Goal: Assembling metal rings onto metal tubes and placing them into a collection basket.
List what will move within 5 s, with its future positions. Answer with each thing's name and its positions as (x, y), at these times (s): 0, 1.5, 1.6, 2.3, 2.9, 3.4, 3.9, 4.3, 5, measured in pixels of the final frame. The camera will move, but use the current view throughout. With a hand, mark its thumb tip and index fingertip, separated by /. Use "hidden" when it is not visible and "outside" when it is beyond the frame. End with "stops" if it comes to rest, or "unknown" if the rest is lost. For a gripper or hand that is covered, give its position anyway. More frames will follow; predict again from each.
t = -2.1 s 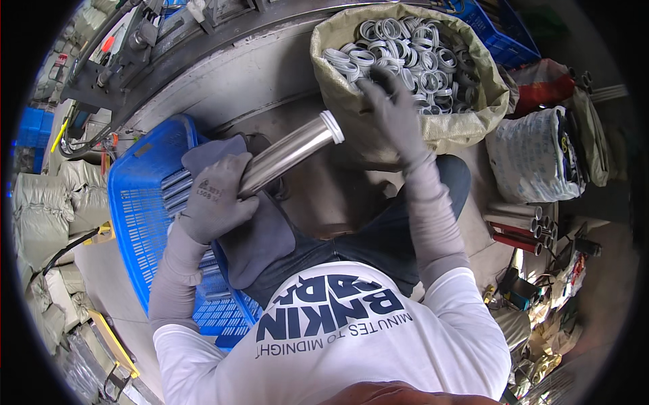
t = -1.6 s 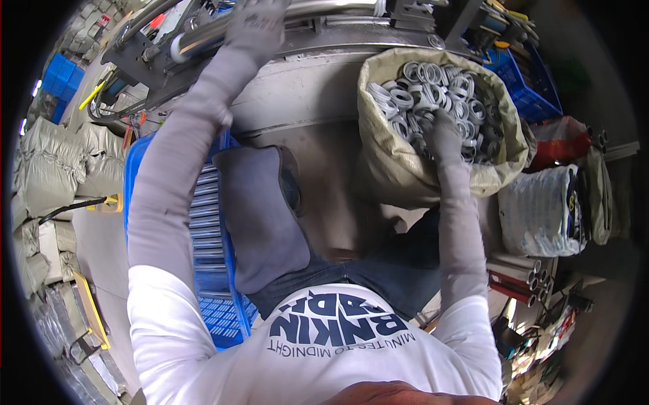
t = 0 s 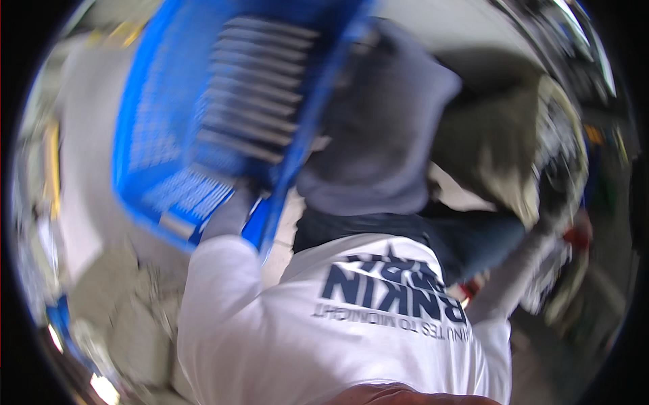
shiny steel tube: (231, 179) (348, 103) (348, 102) (372, 32) (381, 84) (380, 91) (377, 98) (371, 95) (368, 95)
white threaded ring: hidden (498, 168) (497, 167) (531, 176) (408, 110) (390, 101) (404, 105) (396, 98) (352, 96)
white threaded ring: hidden hidden hidden hidden (537, 120) (522, 170) (527, 171) (514, 165) (504, 154)
left hand: (255, 178)/(258, 174) (459, 160)/(473, 139) (460, 160)/(475, 139) (511, 121)/(521, 92) (470, 138)/(491, 111) (464, 143)/(482, 118) (458, 148)/(477, 122) (457, 147)/(474, 125) (434, 140)/(459, 106)
right hand: (565, 175)/(562, 153) (510, 161)/(497, 148) (508, 159)/(496, 147) (522, 162)/(543, 156) (530, 125)/(536, 118) (515, 184)/(534, 145) (537, 166)/(527, 149) (529, 157)/(518, 144) (541, 154)/(541, 150)

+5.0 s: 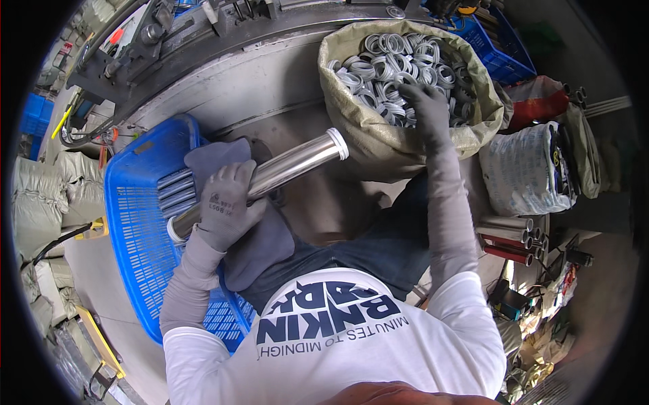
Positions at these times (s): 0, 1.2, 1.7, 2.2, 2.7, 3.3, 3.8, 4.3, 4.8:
shiny steel tube: (251, 184) outside (206, 14) stops
shiny steel tube: hidden hidden hidden (221, 272) (205, 260) (249, 187) (253, 186) (247, 134) (243, 125)
white threaded ring: (174, 231) (150, 24) hidden hidden hidden hidden hidden (174, 22) (174, 22)
white threaded ring: (338, 144) outside hidden hidden hidden hidden hidden hidden hidden
white threaded ring: hidden (379, 126) (426, 108) (385, 113) (313, 143) (339, 155) (334, 159) (375, 137) (168, 200)
left hand: (260, 199)/(253, 163) outside (173, 149)/(168, 135) (235, 265)/(235, 265) (204, 248)/(197, 243) (293, 189)/(291, 150) (300, 190)/(300, 148) (261, 199)/(258, 173) (253, 137)/(238, 102)
right hand: (402, 93)/(403, 88) (375, 139)/(381, 103) (425, 113)/(424, 95) (385, 105)/(380, 86) (314, 145)/(307, 127) (338, 142)/(323, 139) (333, 145)/(320, 141) (355, 134)/(353, 117) (355, 82)/(358, 74)

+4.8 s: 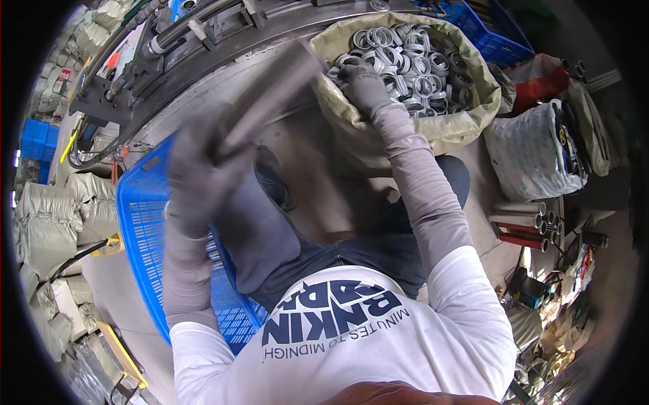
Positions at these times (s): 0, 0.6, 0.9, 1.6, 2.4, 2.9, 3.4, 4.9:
shiny steel tube: (231, 137) (271, 178) (269, 180) (267, 182) (250, 195) (216, 86) (214, 4) hidden
white threaded ring: (169, 213) (194, 222) (192, 222) (193, 222) (174, 238) (135, 137) (149, 42) hidden
white threaded ring: (345, 69) (352, 135) (350, 138) (348, 141) (327, 161) (313, 50) outside hidden
white threaded ring: hidden hidden hidden hidden hidden (386, 103) (377, 113) (319, 139)
left hand: (242, 147)/(223, 116) (282, 191)/(274, 154) (285, 194)/(276, 156) (289, 192)/(282, 155) (256, 213)/(254, 174) (227, 98)/(226, 62) (222, 3)/outside (236, 257)/(233, 256)
right hand: (343, 80)/(345, 72) (356, 125)/(336, 125) (350, 134)/(331, 129) (347, 130)/(334, 130) (416, 78)/(415, 66) (399, 94)/(381, 87) (396, 102)/(366, 97) (307, 154)/(306, 130)

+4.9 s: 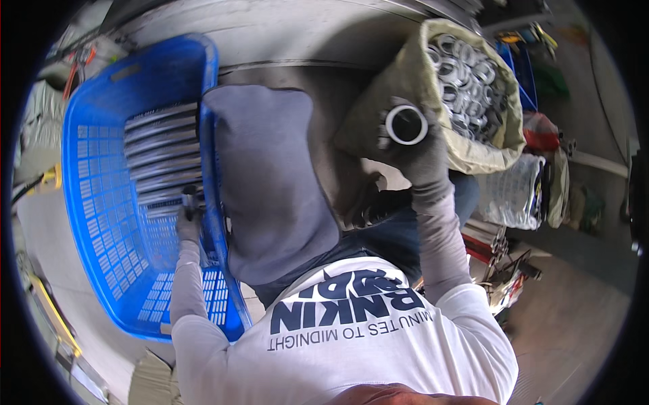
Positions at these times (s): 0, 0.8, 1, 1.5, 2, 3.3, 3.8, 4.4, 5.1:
shiny steel tube: (196, 225) (409, 181) (433, 188) (457, 122) (592, 237) (505, 201) (482, 194) (510, 204) (563, 52)
white threaded ring: (407, 125) (441, 162) (428, 160) (483, 153) hidden (262, 206) (241, 213) (258, 215) outside
white threaded ring: hidden hidden hidden hidden (445, 93) (431, 128) (423, 127) (421, 130) (476, 11)
white threaded ring: hidden hidden hidden hidden hidden hidden hidden (459, 115) (459, 132)
left hand: (195, 210)/(190, 207) (363, 173)/(378, 130) (365, 174)/(383, 131) (380, 176)/(379, 139) (388, 138)/(396, 80) (341, 165)/(356, 118) (330, 167)/(342, 120) (337, 168)/(352, 122) outside
right hand: (386, 133)/(392, 106) (432, 147)/(402, 129) (417, 140)/(392, 128) (445, 133)/(462, 117) (450, 101)/(456, 84) (458, 112)/(450, 96) (450, 79)/(443, 70) (469, 126)/(460, 110) (453, 130)/(461, 108)

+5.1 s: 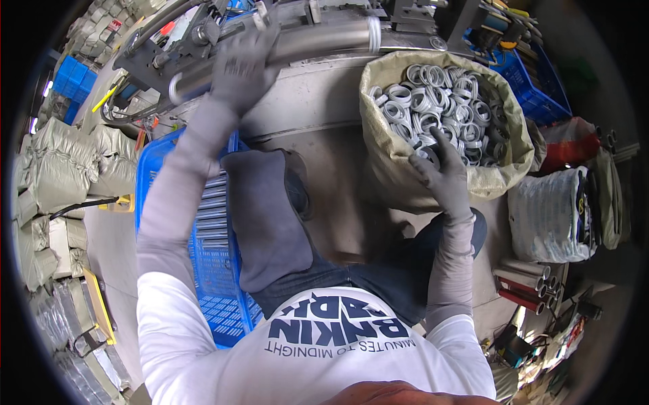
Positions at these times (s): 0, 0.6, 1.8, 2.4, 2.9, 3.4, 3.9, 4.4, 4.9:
shiny steel tube: (269, 51) (270, 24) hidden hidden (282, 24) stops
shiny steel tube: hidden hidden (227, 236) (278, 204) (277, 202) (225, 129) (295, 178) (300, 185) (300, 189)
white threaded ring: (176, 89) hidden hidden hidden (218, 30) stops
white threaded ring: (373, 34) (307, 19) hidden hidden hidden hidden hidden hidden hidden
white threaded ring: (427, 159) (427, 160) (343, 168) (359, 189) (348, 188) (343, 164) (214, 214) stops
white threaded ring: hidden hidden hidden hidden hidden hidden (410, 121) (392, 164) (388, 169)
left hand: (269, 62)/(272, 31) (279, 15)/outside (231, 233)/(225, 229) (316, 214)/(318, 175) (320, 210)/(324, 173) (191, 140)/(200, 110) (295, 192)/(296, 157) (306, 198)/(306, 162) (311, 201)/(312, 166)
right hand: (416, 158)/(426, 133) (430, 151)/(423, 139) (352, 149)/(333, 149) (366, 173)/(348, 167) (351, 168)/(342, 169) (374, 132)/(380, 109) (406, 129)/(413, 100) (392, 158)/(377, 142) (391, 153)/(376, 150)

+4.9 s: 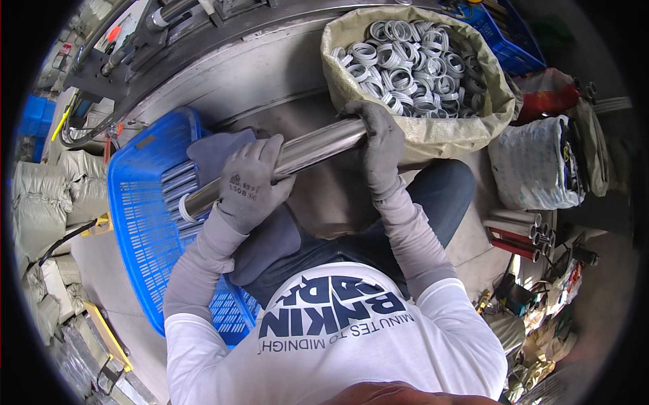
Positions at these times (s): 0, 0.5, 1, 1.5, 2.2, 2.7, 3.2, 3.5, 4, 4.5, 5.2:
shiny steel tube: (272, 165) (260, 162) (257, 171) (262, 170) outside outside stops
shiny steel tube: hidden hidden hidden hidden hidden hidden (212, 229) (227, 241) (172, 169) (254, 187) (246, 165)
white threaded ring: (187, 209) (179, 221) (176, 224) (179, 218) (140, 19) hidden hidden hidden hidden (162, 18) (162, 18)
white threaded ring: (365, 129) (346, 115) (345, 128) (347, 133) outside hidden hidden hidden hidden hidden hidden
white threaded ring: hidden hidden hidden (427, 96) (422, 107) (433, 110) (456, 102) (448, 101) (340, 125) (333, 148) (346, 142)
left hand: (286, 177)/(281, 138) (265, 179)/(259, 140) (266, 183)/(260, 146) (264, 185)/(261, 146) outside (218, 24)/outside (221, 226)/(222, 224) (248, 232)/(247, 231) (192, 178)/(178, 164) (309, 178)/(303, 141) (318, 198)/(312, 164)
right hand: (366, 111)/(349, 111) (377, 77)/(376, 65) (401, 89)/(403, 83) (449, 98)/(428, 76) (428, 102)/(421, 87) (450, 102)/(432, 88) (468, 100)/(446, 78) (468, 99)/(439, 78) (352, 104)/(326, 106) (336, 135)/(320, 129) (343, 127)/(328, 123)

